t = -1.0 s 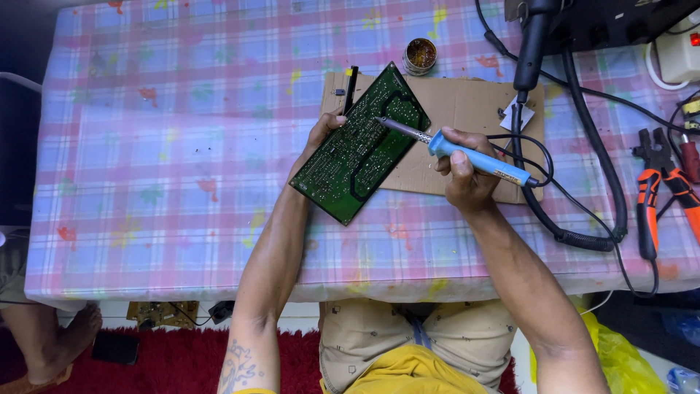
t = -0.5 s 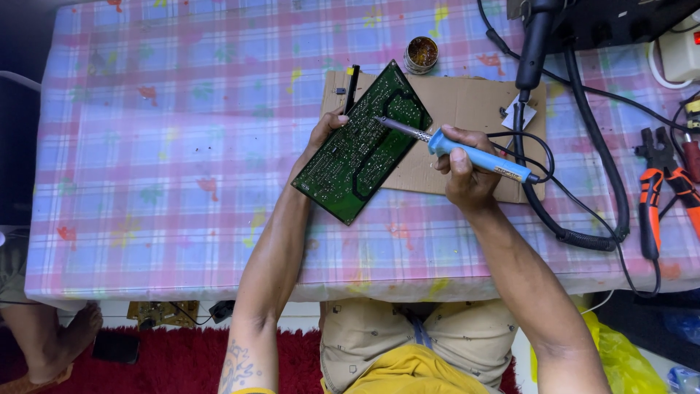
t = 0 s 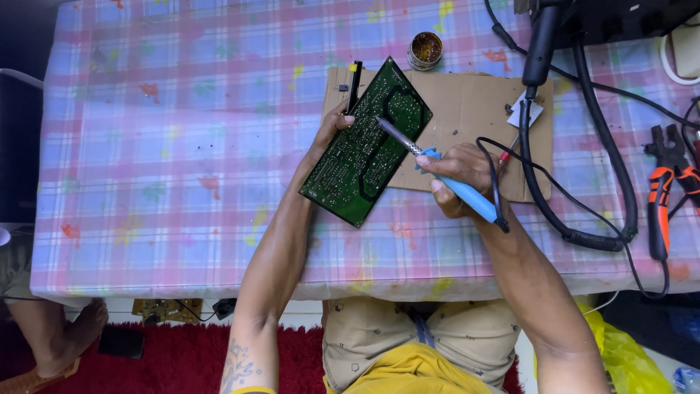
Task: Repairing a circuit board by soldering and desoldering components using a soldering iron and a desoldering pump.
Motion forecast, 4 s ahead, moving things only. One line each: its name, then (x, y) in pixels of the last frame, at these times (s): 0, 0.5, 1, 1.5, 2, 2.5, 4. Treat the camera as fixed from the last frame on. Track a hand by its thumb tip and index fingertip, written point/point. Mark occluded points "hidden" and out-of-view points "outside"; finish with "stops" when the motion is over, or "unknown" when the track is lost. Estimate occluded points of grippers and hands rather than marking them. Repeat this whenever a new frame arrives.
blue-handled soldering iron: (443, 173) (454, 164) (470, 148) stops
left hand: (354, 118)/(373, 100) (340, 115)/(365, 95) (358, 124)/(370, 106) (367, 128)/(370, 100) (373, 140)/(369, 108) (370, 134)/(369, 106) (370, 134)/(371, 105)
right hand: (435, 179)/(416, 162) (447, 169)/(430, 147) (471, 148)/(455, 130) (466, 148)/(451, 130) (464, 150)/(449, 133) (470, 150)/(454, 132) (469, 146)/(453, 128)

